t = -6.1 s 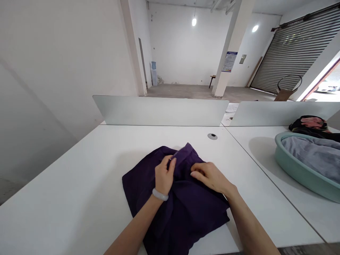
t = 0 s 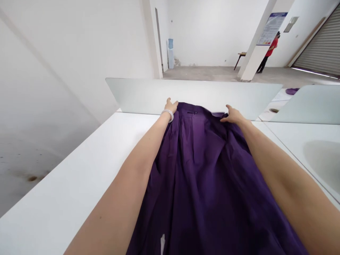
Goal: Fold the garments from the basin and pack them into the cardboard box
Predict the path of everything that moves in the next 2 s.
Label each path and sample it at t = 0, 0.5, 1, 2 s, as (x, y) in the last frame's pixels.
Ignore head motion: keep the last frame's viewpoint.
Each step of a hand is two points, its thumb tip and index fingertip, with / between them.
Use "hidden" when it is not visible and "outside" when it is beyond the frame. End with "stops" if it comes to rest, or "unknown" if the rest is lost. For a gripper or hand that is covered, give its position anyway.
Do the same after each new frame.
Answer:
purple button-up shirt: (205, 188) (206, 215) (204, 206) hidden
left hand: (177, 101)/(173, 98) (151, 160)/(144, 148) (137, 159)/(145, 149) unknown
right hand: (222, 119)/(227, 106) (246, 217)/(237, 194) (248, 205)/(246, 184) outside/(288, 240)

